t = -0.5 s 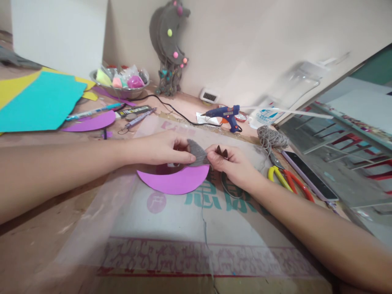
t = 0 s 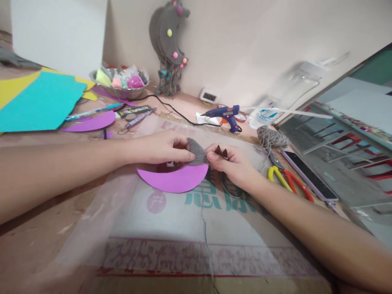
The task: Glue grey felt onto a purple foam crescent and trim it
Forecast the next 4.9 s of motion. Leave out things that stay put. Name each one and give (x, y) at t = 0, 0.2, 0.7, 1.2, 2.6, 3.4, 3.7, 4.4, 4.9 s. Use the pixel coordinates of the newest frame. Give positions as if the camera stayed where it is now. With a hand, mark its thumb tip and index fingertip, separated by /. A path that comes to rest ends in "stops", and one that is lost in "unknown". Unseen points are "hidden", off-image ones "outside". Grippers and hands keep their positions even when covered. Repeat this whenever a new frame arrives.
purple foam crescent with grey tip: (183, 177) (183, 174) (184, 167) (187, 157) (187, 153) (188, 148) stops
blue hot glue gun: (225, 113) (225, 113) (225, 113) (225, 113) (223, 115) (255, 142) (248, 145) stops
left hand: (193, 159)/(187, 163) (195, 155)/(189, 160) (196, 150)/(191, 152) (196, 139)/(191, 142) (194, 133)/(186, 137) (189, 130)/(181, 136) stops
right hand: (205, 153)/(207, 163) (214, 142)/(214, 151) (213, 144)/(207, 128) (210, 148)/(209, 153) (217, 120)/(219, 122) (238, 146)/(227, 149) (231, 150)/(227, 156) stops

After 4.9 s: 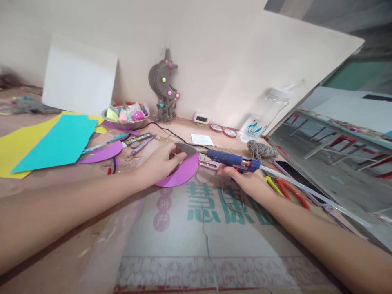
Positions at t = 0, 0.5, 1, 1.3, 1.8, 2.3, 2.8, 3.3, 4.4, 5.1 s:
purple foam crescent with grey tip: (187, 168) (187, 168) (186, 170) (186, 174) (187, 175) (187, 175) (187, 175) (187, 175) (195, 167) (203, 155)
blue hot glue gun: (235, 161) (236, 159) (242, 148) (242, 141) (217, 131) stops
left hand: (185, 153)/(180, 160) (185, 154)/(180, 160) (188, 156)/(182, 160) (190, 158)/(187, 162) (191, 159)/(187, 162) (191, 159)/(185, 163) (191, 159)/(191, 160) (191, 161)/(184, 167) (195, 155)/(188, 157) (189, 153)/(179, 164)
right hand: (223, 166)/(222, 174) (224, 164)/(222, 173) (231, 152)/(225, 161) (232, 145)/(229, 145) (216, 136)/(217, 137) (221, 144)/(224, 137) (199, 168)/(198, 150) (206, 160)/(207, 165) (202, 173)/(209, 173) (215, 153)/(220, 156)

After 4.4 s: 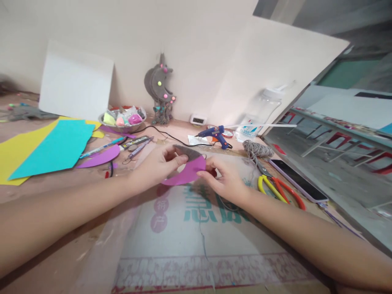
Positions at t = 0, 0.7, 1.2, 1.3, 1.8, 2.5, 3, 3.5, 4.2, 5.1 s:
purple foam crescent with grey tip: (190, 168) (199, 156) (200, 160) (200, 161) (200, 162) (195, 163) (193, 161) (192, 156) stops
blue hot glue gun: (214, 133) (214, 133) (215, 132) (216, 132) (224, 124) (235, 137) (225, 161) (218, 168) (213, 173) (212, 174)
left hand: (191, 157)/(184, 159) (185, 155)/(175, 166) (184, 155)/(176, 168) (184, 157)/(176, 169) (184, 158)/(176, 169) (185, 152)/(175, 165) stops
right hand: (198, 174)/(205, 174) (210, 154)/(216, 156) (223, 146)/(222, 134) (222, 148)/(219, 136) (229, 142)/(225, 135) (226, 143)/(221, 150) (214, 165)/(209, 169) (208, 174)/(215, 176) (203, 180)/(215, 179) (202, 180)/(212, 179)

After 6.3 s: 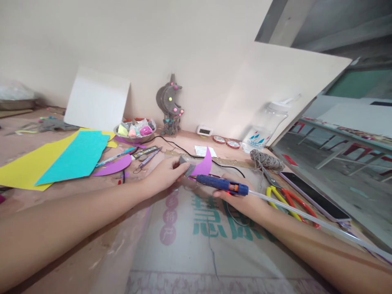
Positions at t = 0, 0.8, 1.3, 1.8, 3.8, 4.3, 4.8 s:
blue hot glue gun: (223, 185) (224, 183) (224, 182) (224, 182) (227, 178) stops
right hand: (212, 190)/(219, 191) (214, 188)/(219, 190) (214, 186)/(221, 188) (213, 187)/(219, 187) (217, 183)/(220, 183) stops

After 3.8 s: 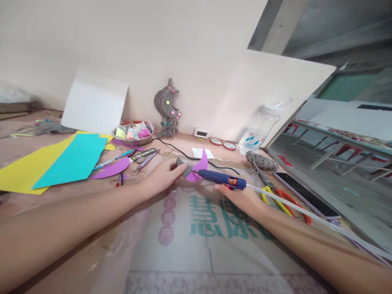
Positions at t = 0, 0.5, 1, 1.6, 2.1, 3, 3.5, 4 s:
blue hot glue gun: (223, 179) (223, 178) (223, 177) (223, 176) (242, 152) (223, 147) (216, 145) (216, 148)
left hand: (188, 165)/(178, 176) (187, 165)/(178, 175) (188, 165)/(178, 176) (189, 166)/(179, 176) (189, 165)/(179, 174) (189, 166)/(180, 175) (185, 162)/(180, 175) (186, 163)/(185, 165)
right hand: (214, 184)/(217, 184) (213, 182)/(217, 183) (214, 181)/(217, 183) (213, 180)/(214, 179) (231, 157)/(226, 164) unknown

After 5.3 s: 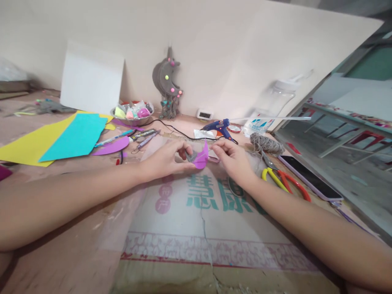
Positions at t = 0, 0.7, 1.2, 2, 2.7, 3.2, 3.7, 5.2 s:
purple foam crescent with grey tip: (200, 160) (196, 163) (194, 163) (199, 168) (199, 172) (203, 174) (206, 173) (199, 172)
left hand: (197, 166)/(191, 156) (188, 150)/(191, 141) (188, 145)/(183, 153) (188, 148)/(187, 154) (191, 150)/(190, 156) (193, 150)/(190, 159) (194, 160)/(189, 165) (192, 143)/(189, 155)
right hand: (214, 146)/(212, 151) (205, 156)/(203, 158) (208, 151)/(206, 154) (209, 150)/(206, 146) (198, 160)/(196, 159) (196, 159)/(197, 163) (201, 155)/(202, 159) (198, 162)/(201, 162)

